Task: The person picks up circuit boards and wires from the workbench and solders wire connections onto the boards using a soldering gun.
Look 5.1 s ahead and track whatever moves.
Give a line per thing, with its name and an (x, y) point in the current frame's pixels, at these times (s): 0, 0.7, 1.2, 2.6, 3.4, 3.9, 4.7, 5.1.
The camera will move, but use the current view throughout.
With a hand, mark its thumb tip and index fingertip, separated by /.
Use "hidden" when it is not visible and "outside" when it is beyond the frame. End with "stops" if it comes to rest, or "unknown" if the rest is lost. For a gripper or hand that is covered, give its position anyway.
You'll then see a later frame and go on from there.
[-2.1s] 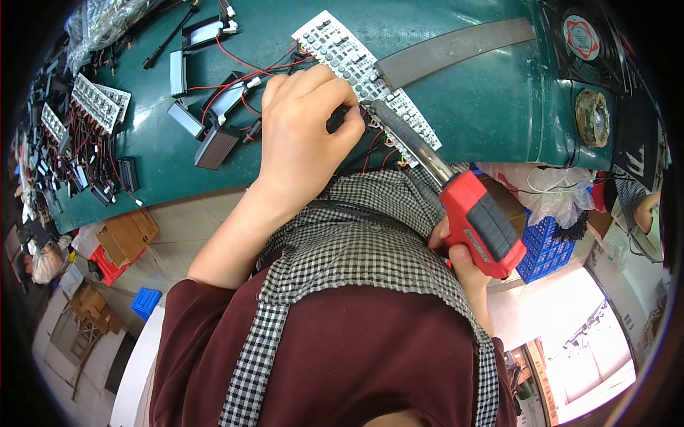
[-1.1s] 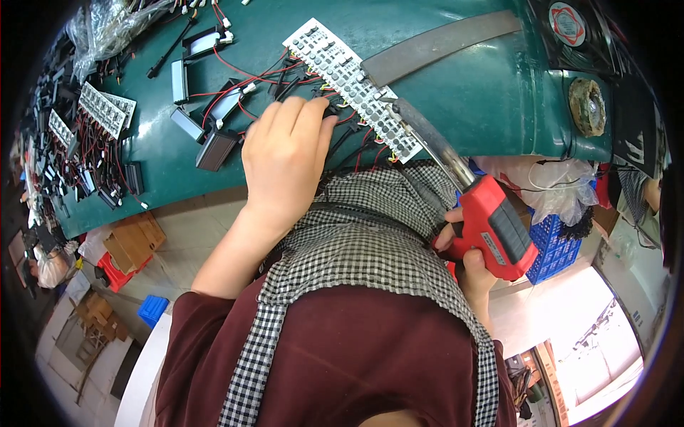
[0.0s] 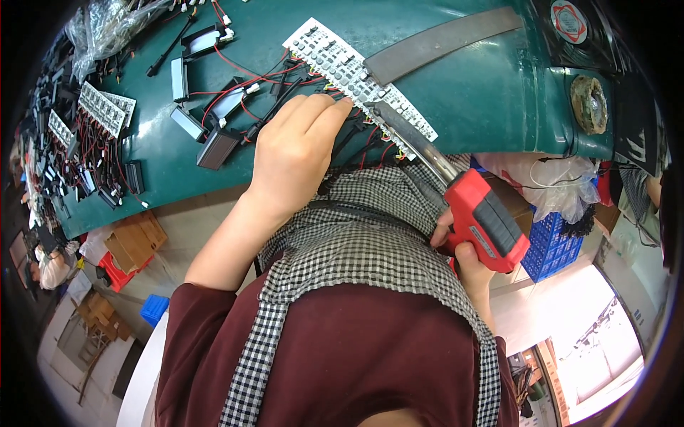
red soldering gun: (474, 210) (477, 212) (491, 212) (501, 221) (501, 225) (489, 219) (478, 198) (476, 197)
black metal housing: (227, 100) (227, 100) (227, 100) (239, 116) stops
black cable with plug: (271, 110) (271, 110) (271, 110) (271, 110) (292, 139) (317, 123) hidden hidden
left hand: (335, 117)/(345, 102) (334, 118)/(345, 103) (338, 121)/(347, 105) (319, 164)/(316, 146) (328, 186)/(316, 180) (295, 149)/(299, 108) (338, 115)/(328, 104) (338, 113)/(327, 107)
right hand: (453, 252)/(451, 205) (461, 250)/(451, 198) (477, 251)/(466, 197) (489, 261)/(475, 206) (487, 264)/(475, 209) (475, 262)/(462, 207) (461, 248)/(450, 196) (458, 245)/(449, 195)

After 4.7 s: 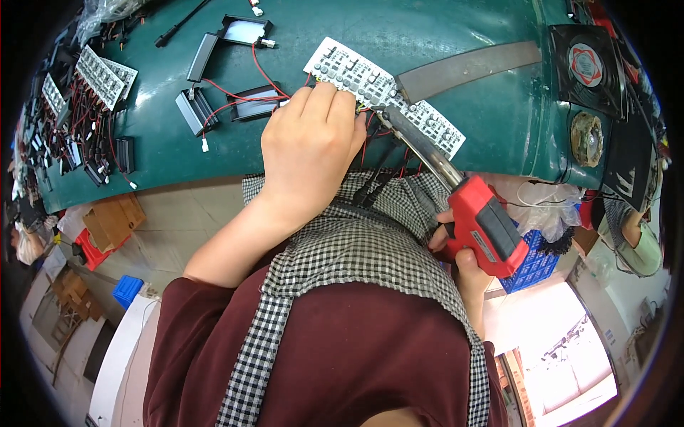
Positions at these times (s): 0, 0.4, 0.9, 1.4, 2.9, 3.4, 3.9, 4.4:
red soldering gun: (476, 215) (474, 213) (474, 212) (489, 213) (479, 215) (487, 216) (504, 218) (507, 228)
left hand: (352, 117)/(346, 105) (354, 115)/(345, 108) (349, 117)/(338, 114) (344, 123)/(343, 108) (344, 129)/(361, 111) (346, 132)/(363, 111) (344, 127)/(359, 111) (352, 107)/(346, 104)
right hand: (456, 260)/(449, 209) (455, 257)/(448, 208) (452, 255)/(447, 205) (475, 253)/(457, 202) (464, 254)/(458, 204) (474, 256)/(457, 202) (499, 259)/(475, 204) (503, 266)/(483, 210)

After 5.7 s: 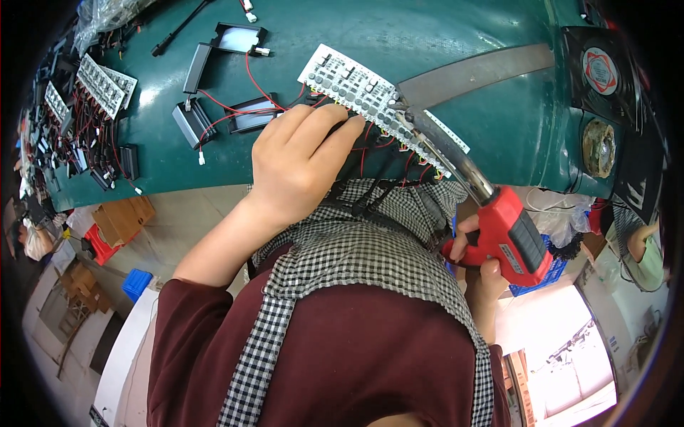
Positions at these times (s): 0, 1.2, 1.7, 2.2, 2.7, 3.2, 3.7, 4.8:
red soldering gun: (502, 224) (486, 221) (502, 231) (484, 219) (478, 211) (482, 212) (477, 202) (492, 213)
left hand: (340, 135)/(353, 118) (344, 138)/(361, 121) (344, 138)/(361, 119) (331, 126)/(329, 104) (332, 121)/(321, 125) (332, 121)/(323, 117) (324, 124)/(319, 121) (341, 115)/(334, 103)
right hand: (498, 267)/(467, 219) (480, 262)/(456, 217) (488, 278)/(464, 219) (471, 262)/(452, 208) (458, 258)/(455, 203) (460, 260)/(456, 203) (469, 249)/(453, 192) (476, 259)/(463, 202)

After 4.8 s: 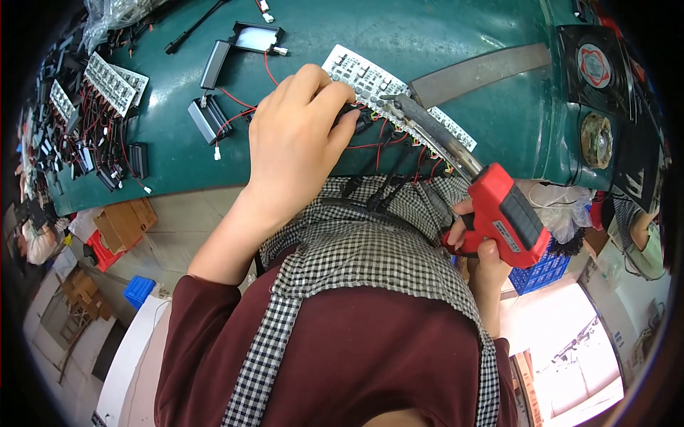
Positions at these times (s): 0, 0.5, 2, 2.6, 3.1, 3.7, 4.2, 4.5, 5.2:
red soldering gun: (496, 204) (503, 217) (505, 216) (490, 211) (483, 205) stops
left hand: (349, 114)/(343, 101) (348, 105)/(342, 99) (335, 117)/(347, 99) (336, 124)/(353, 105) (340, 129)/(352, 106) (351, 107)/(351, 106) (354, 111)/(353, 110) (352, 112)/(350, 110) (341, 112)/(344, 102)
right hand: (482, 247)/(467, 195) (497, 258)/(477, 201) (499, 259)/(477, 201) (474, 260)/(456, 211) (467, 248)/(456, 199) (486, 242)/(455, 214) (481, 241)/(453, 211) (473, 245)/(455, 201) (476, 248)/(452, 202)

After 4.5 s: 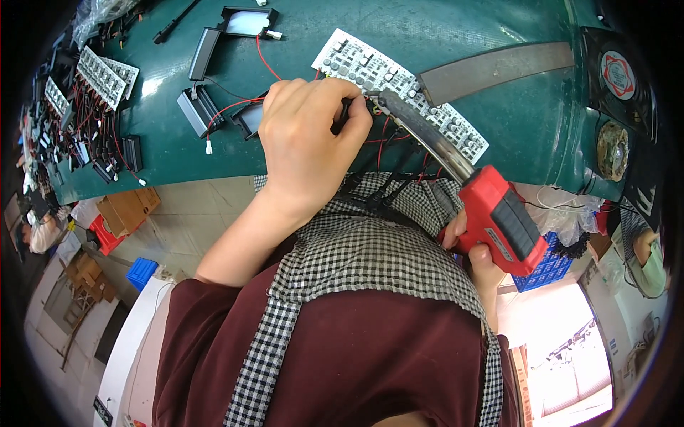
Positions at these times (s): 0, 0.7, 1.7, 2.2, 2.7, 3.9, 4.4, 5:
red soldering gun: (492, 208) (496, 211) (498, 209) (482, 204) (497, 209) (508, 223) (511, 219) (511, 216)
left hand: (354, 103)/(352, 102) (342, 103)/(345, 93) (342, 113)/(352, 99) (341, 114)/(351, 101) (340, 115)/(352, 100) (335, 91)/(325, 83) (332, 81)/(325, 77) (346, 104)/(345, 95)
right hand: (476, 256)/(461, 205) (479, 259)/(458, 205) (489, 256)/(461, 199) (474, 250)/(455, 204) (490, 256)/(463, 197) (490, 270)/(474, 210) (493, 268)/(477, 206) (501, 265)/(470, 209)

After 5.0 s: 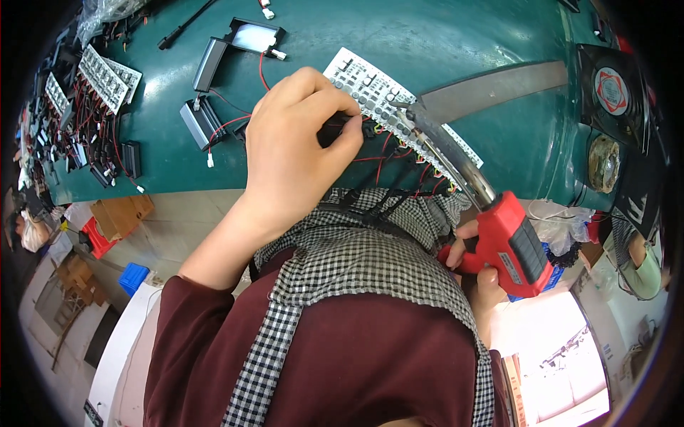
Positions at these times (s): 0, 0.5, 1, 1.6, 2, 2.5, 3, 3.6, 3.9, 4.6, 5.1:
red soldering gun: (503, 231) (493, 229) (488, 223) (503, 229) (499, 249) (510, 255) (497, 237) (483, 226) (471, 217) (473, 218) (492, 213)
black metal housing: (254, 37) (254, 37) (254, 37) (254, 37) (254, 37) (266, 80) (268, 85) (259, 88) stops
black metal housing: (210, 64) (210, 64) (210, 64) (210, 64) (210, 64) (230, 81) (233, 90) (229, 99) stops
black metal housing: (202, 123) (202, 123) (202, 123) (202, 123) (202, 123) (204, 119) (207, 134) stops
left hand: (348, 121)/(348, 113) (347, 116)/(343, 96) (349, 118)/(345, 75) (343, 113)/(342, 69) (315, 101)/(311, 80) (313, 142)/(293, 147) (318, 120)/(306, 129) (334, 123)/(315, 117) (334, 121)/(317, 116) (331, 127)/(318, 119) (325, 128)/(321, 115)
right hand: (494, 277)/(464, 224) (479, 278)/(456, 217) (475, 269)/(458, 212) (491, 281)/(462, 219) (478, 297)/(462, 232) (473, 304)/(480, 230) (477, 288)/(468, 219) (462, 272)/(456, 215) (447, 263)/(444, 207) (449, 267)/(446, 206) (482, 258)/(466, 198)

